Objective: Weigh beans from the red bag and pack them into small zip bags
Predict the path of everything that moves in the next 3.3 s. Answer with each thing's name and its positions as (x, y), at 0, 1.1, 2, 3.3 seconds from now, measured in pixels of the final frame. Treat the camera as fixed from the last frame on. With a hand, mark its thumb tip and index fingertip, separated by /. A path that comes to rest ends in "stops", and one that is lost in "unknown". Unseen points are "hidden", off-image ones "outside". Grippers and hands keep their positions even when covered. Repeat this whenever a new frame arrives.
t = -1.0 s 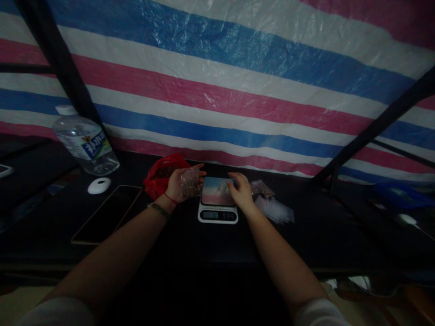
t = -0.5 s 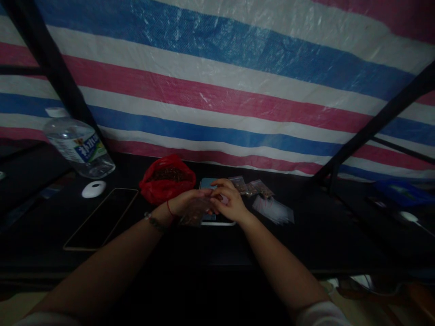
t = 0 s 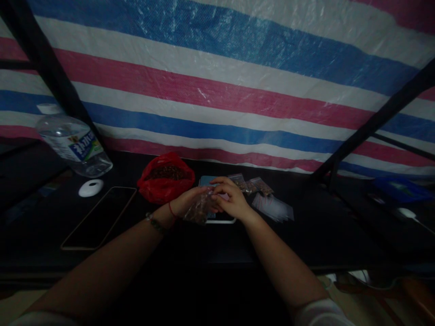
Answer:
small zip bag filled with beans: (200, 208) (213, 188) (214, 190) (213, 199)
left hand: (209, 189)/(218, 199) (214, 191)/(211, 189) (208, 183)/(205, 182) (211, 191)/(210, 192)
right hand: (214, 194)/(215, 197) (220, 184)/(219, 181) (221, 183)/(222, 183) (214, 190)/(213, 192)

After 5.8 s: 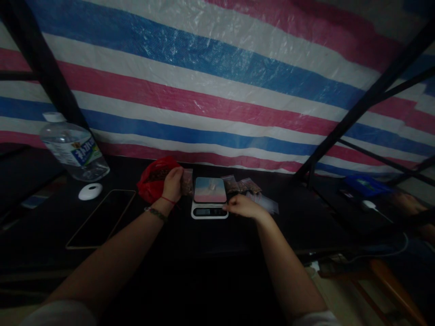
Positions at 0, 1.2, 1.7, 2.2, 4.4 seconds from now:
empty clear zip bag: hidden hidden (250, 185) (198, 183) (180, 176)

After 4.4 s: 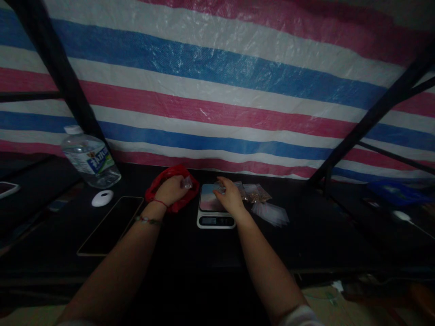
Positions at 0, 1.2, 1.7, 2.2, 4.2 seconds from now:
empty clear zip bag: (187, 183) hidden hidden (171, 173) hidden
red plastic bag of beans: (172, 187) hidden (183, 194) (181, 194) (191, 191)
right hand: (216, 191)/(216, 178) (212, 193)/(212, 181) (197, 194)/(194, 189) (187, 191)/(185, 190) (219, 195)/(220, 185)

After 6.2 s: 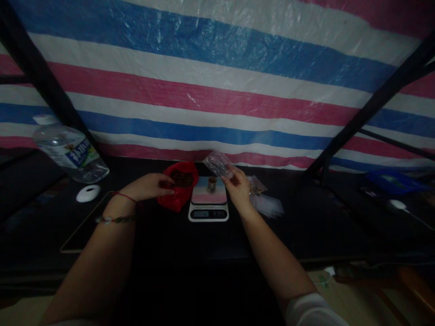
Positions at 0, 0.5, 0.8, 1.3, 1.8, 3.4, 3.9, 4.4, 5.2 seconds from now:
empty clear zip bag: (218, 165) (212, 168) (203, 182) (203, 183) (196, 188) hidden (187, 186) hidden hidden
red plastic bag of beans: (178, 185) (178, 185) (178, 185) (165, 182) stops
handful of brown beans: (212, 185) (212, 185) (212, 185) (212, 185) (212, 185) (221, 178) (217, 180) (220, 179) (217, 185)
left hand: (173, 192)/(174, 188) (186, 181)/(186, 167) (196, 201)/(193, 165) (183, 181)/(178, 168) (201, 195)/(204, 179) unknown
right hand: (223, 177)/(226, 166) (218, 181)/(219, 172) (208, 194)/(206, 184) (209, 193)/(207, 184) (213, 185)/(212, 183) (218, 183)/(220, 173) (215, 185)/(217, 175) (216, 184)/(219, 174) (213, 190)/(213, 179)

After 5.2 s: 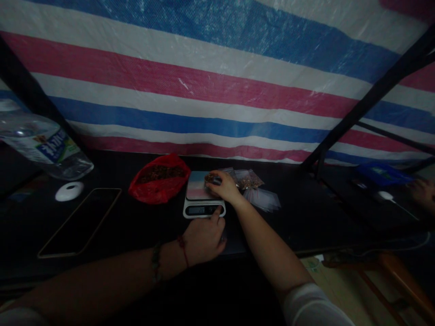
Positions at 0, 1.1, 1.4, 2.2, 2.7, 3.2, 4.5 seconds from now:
handful of brown beans: (213, 180) (170, 172) hidden hidden hidden hidden hidden
left hand: (224, 240)/(221, 226) (224, 241)/(223, 223) (224, 241)/(222, 222) (225, 244)/(220, 227) (229, 250)/(221, 229) (229, 248)/(221, 228) (230, 242)/(223, 224)
right hand: (208, 185)/(209, 173) (170, 176)/(166, 172) (176, 170)/(164, 159) (210, 184)/(208, 171) (226, 171)/(220, 167) (226, 171)/(221, 167) (209, 182)/(208, 169)

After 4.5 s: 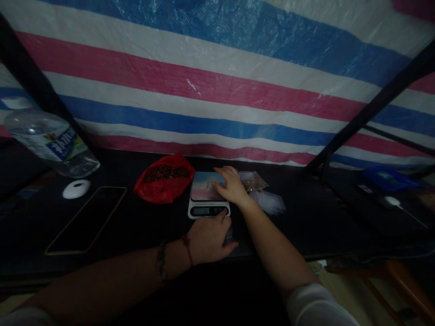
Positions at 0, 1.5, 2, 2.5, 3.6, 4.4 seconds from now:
empty clear zip bag: (229, 235) (148, 168) (142, 165) (148, 169) (148, 166) (137, 165)
left hand: (236, 244)/(227, 226) (136, 158)/(145, 163) (129, 157)/(141, 162) (139, 157)/(145, 165) (136, 159)/(146, 160) (123, 163)/(135, 162)
right hand: (214, 183)/(214, 170) (174, 183)/(171, 182) (166, 180)/(162, 178) (169, 177)/(170, 179) (159, 178)/(157, 179) (171, 178)/(169, 172)

